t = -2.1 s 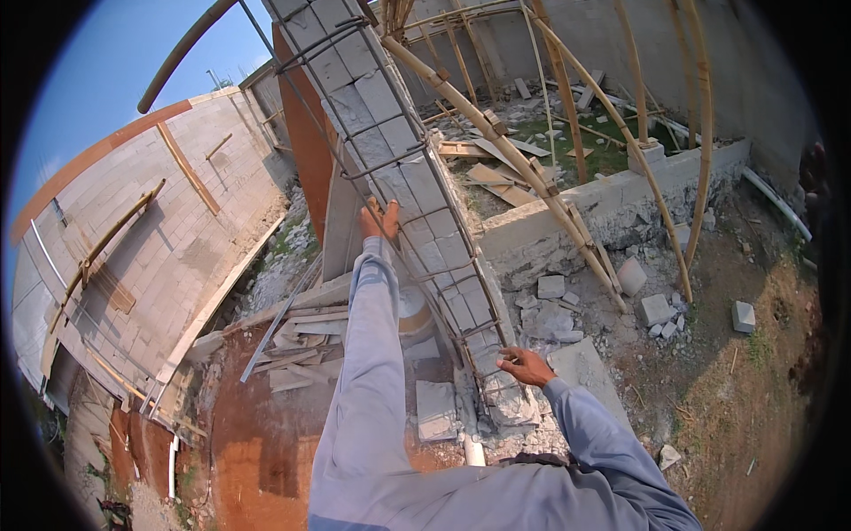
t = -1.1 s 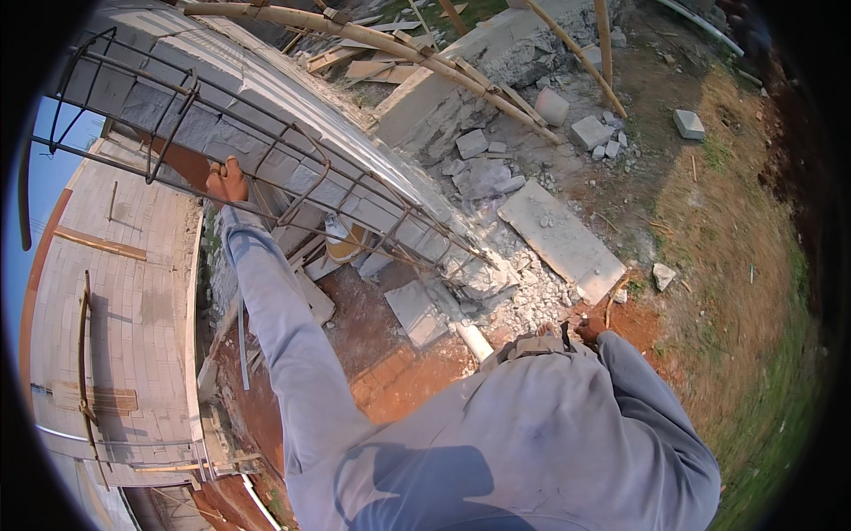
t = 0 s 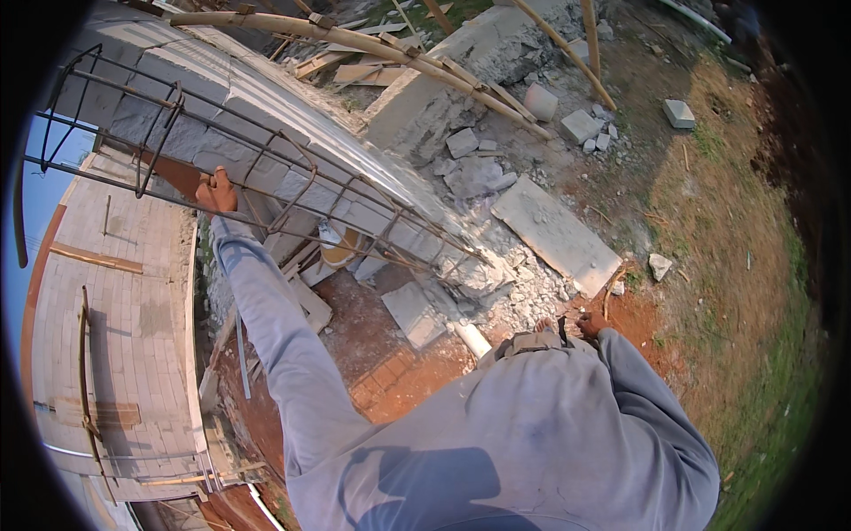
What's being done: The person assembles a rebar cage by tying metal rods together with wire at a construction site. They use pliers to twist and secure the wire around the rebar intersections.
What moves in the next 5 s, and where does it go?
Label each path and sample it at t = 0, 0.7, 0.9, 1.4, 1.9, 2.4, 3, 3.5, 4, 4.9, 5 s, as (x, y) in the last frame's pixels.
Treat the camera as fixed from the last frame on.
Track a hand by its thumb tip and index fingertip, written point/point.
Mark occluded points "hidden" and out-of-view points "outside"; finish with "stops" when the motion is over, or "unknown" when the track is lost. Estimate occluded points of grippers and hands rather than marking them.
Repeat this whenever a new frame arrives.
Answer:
steel rebar cage: (271, 183) (270, 180) (275, 179) (283, 187) (277, 184) (276, 183) (265, 179) (262, 159) (264, 160) (256, 151) (253, 152)
left hand: (218, 167)/(218, 180) (222, 166)/(218, 181) (222, 161)/(221, 173) (249, 165)/(228, 177) (239, 178)/(237, 185) (243, 173)/(242, 184) (247, 181)/(238, 194) (257, 161)/(234, 174) stops
right hand: (577, 322)/(579, 323) (578, 325)/(580, 325) (580, 324)/(581, 325) (582, 324)/(582, 325) (580, 325)/(582, 326) (585, 323)/(586, 325) (582, 321)/(582, 324) (584, 317)/(582, 320) (588, 328)/(588, 323) (572, 303)/(575, 302) (571, 300)/(573, 300)

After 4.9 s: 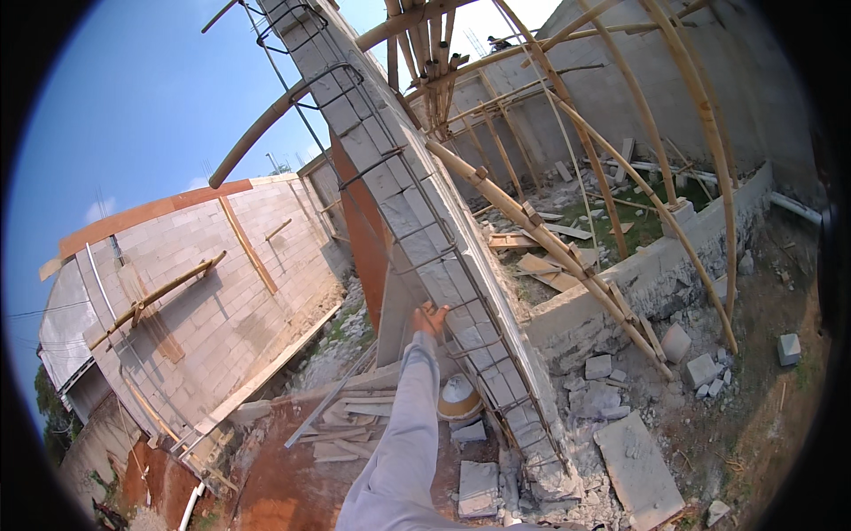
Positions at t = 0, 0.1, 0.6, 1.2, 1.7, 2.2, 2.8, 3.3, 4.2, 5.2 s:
steel rebar cage: (452, 295) (450, 295) (453, 298) (463, 326) (463, 328) (474, 335) (497, 346) (497, 342) (468, 337) (462, 322)
left hand: (448, 307)/(427, 305) (449, 306)/(427, 304) (444, 308)/(426, 306) (444, 304)/(424, 302) (442, 302)/(421, 301) (425, 315)/(419, 315) (508, 384)/(477, 363) (503, 386)/(475, 362) (491, 396)/(484, 387) (487, 400)/(472, 383)
right hand: (618, 525)/(620, 526) (618, 523)/(621, 524) (615, 527)/(616, 530) (558, 426)/(562, 416) (520, 391)/(523, 376) (527, 396)/(526, 374) (534, 400)/(535, 371) (535, 400)/(534, 374) (534, 401)/(526, 390) (537, 415)/(532, 389)

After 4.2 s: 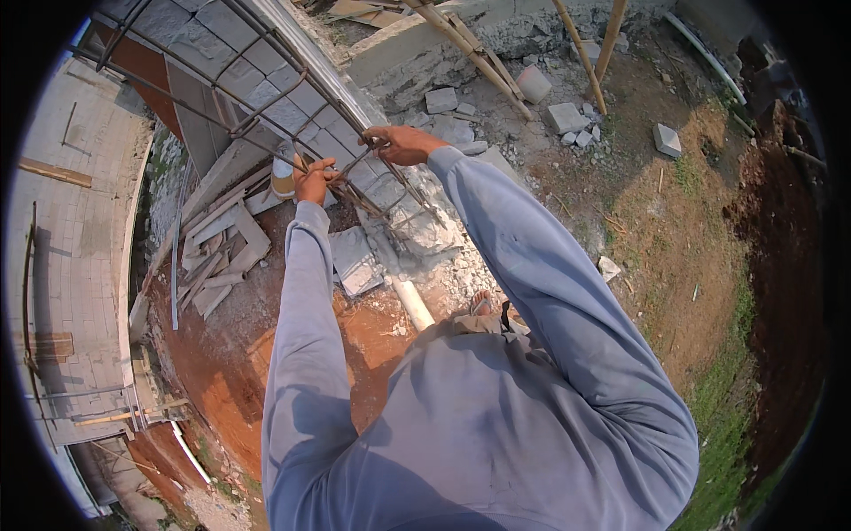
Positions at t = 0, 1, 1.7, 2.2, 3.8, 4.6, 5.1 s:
steel rebar cage: (266, 100) (262, 80) (255, 94) (266, 100) (280, 103) (263, 102) (259, 94)
left hand: (321, 162)/(309, 153) (318, 169)/(294, 153) (320, 166)/(296, 152) (325, 163)/(318, 153) (333, 169)/(315, 152) (322, 170)/(329, 167) (321, 169)/(294, 153)
right hand: (381, 155)/(365, 142) (390, 173)/(373, 139) (519, 317)/(521, 310) (526, 317)/(530, 313) (540, 316)/(539, 315) (536, 323)/(535, 321) (535, 324)/(534, 322)

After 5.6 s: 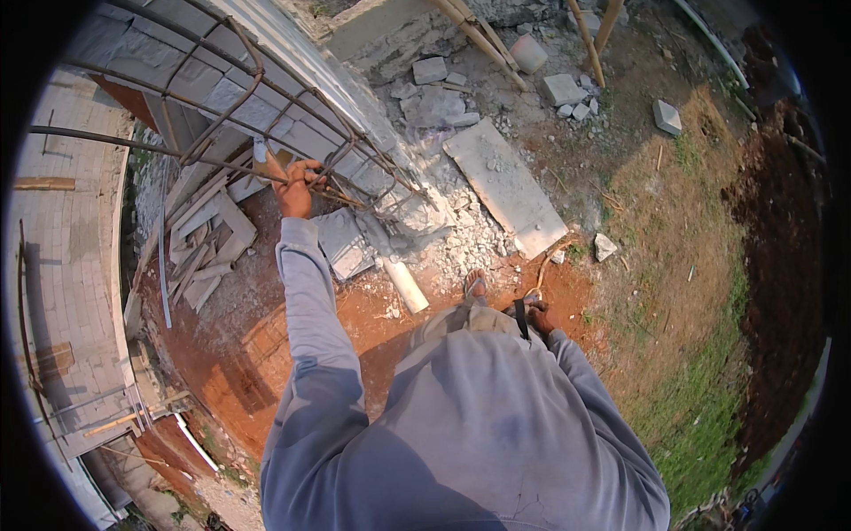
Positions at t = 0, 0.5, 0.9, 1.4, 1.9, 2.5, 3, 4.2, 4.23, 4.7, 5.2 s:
steel rebar cage: (217, 101) (213, 101) (221, 103) (232, 116) (248, 109) (248, 109) (248, 109) (239, 111) (240, 110) (239, 110) (231, 111)
left hand: (300, 168)/(270, 149) (298, 168)/(267, 152) (302, 168)/(272, 148) (304, 164)/(285, 153) (317, 219)/(321, 217) (420, 293)/(420, 294) (423, 295)/(427, 298) (265, 165)/(290, 153) stops
right hand: (531, 310)/(529, 309) (531, 310)/(530, 309) (533, 309)/(532, 306) (536, 300)/(534, 297) (545, 300)/(546, 298) (544, 298)/(544, 297) (548, 297)/(548, 296) (545, 308)/(545, 308) stops

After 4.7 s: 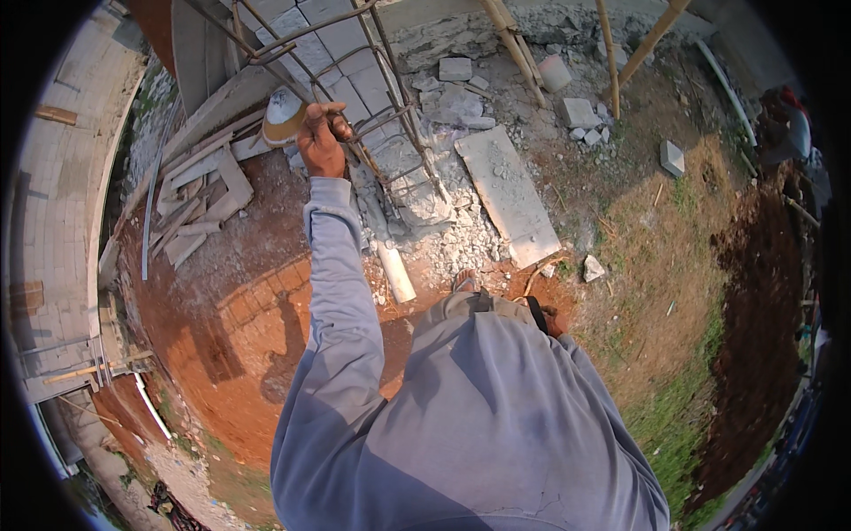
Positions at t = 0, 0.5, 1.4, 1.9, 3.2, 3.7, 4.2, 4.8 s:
steel rebar cage: (314, 37) (305, 35) (303, 32) (304, 29) (295, 12) (291, 11) stops
left hand: (309, 108)/(339, 108) (307, 111)/(337, 109) (308, 111)/(337, 107) (309, 112)/(335, 106) (297, 112)/(326, 107) stops

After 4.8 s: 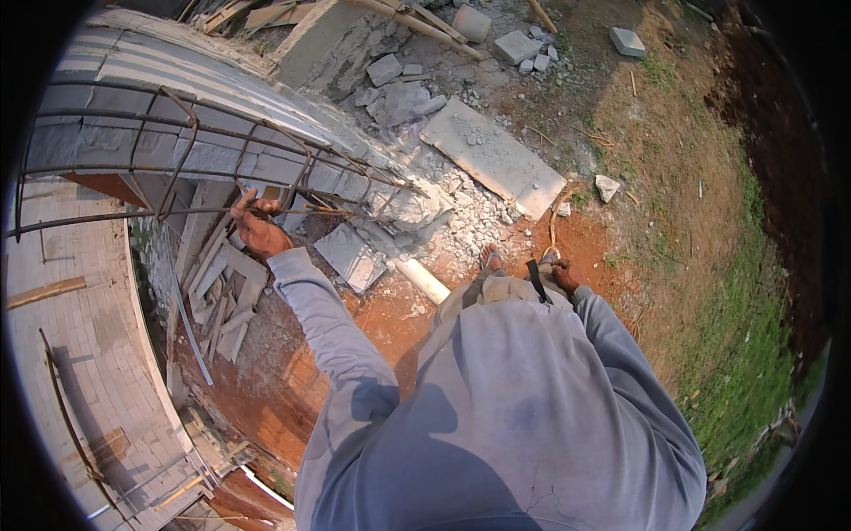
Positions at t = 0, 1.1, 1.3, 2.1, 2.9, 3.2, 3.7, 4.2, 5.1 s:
steel rebar cage: (168, 151) (181, 154) (187, 151) (190, 152) (181, 152) (173, 155) (184, 156) (165, 177) hidden
left hand: (231, 214)/(252, 193) (240, 209)/(259, 190) (240, 208)/(260, 190) (241, 208)/(260, 190) (241, 206)/(258, 189) (235, 215)/(247, 197) (228, 220)/(237, 208) (226, 237)/(227, 233) (500, 19)/(497, 24)
right hand: (553, 268)/(551, 267) (560, 266)/(559, 263) (561, 265)/(559, 264) (557, 270)/(558, 265) (556, 275)/(557, 269) (556, 274)/(557, 267) (576, 270)/(575, 268) (603, 273)/(601, 273) (632, 113)/(628, 116)

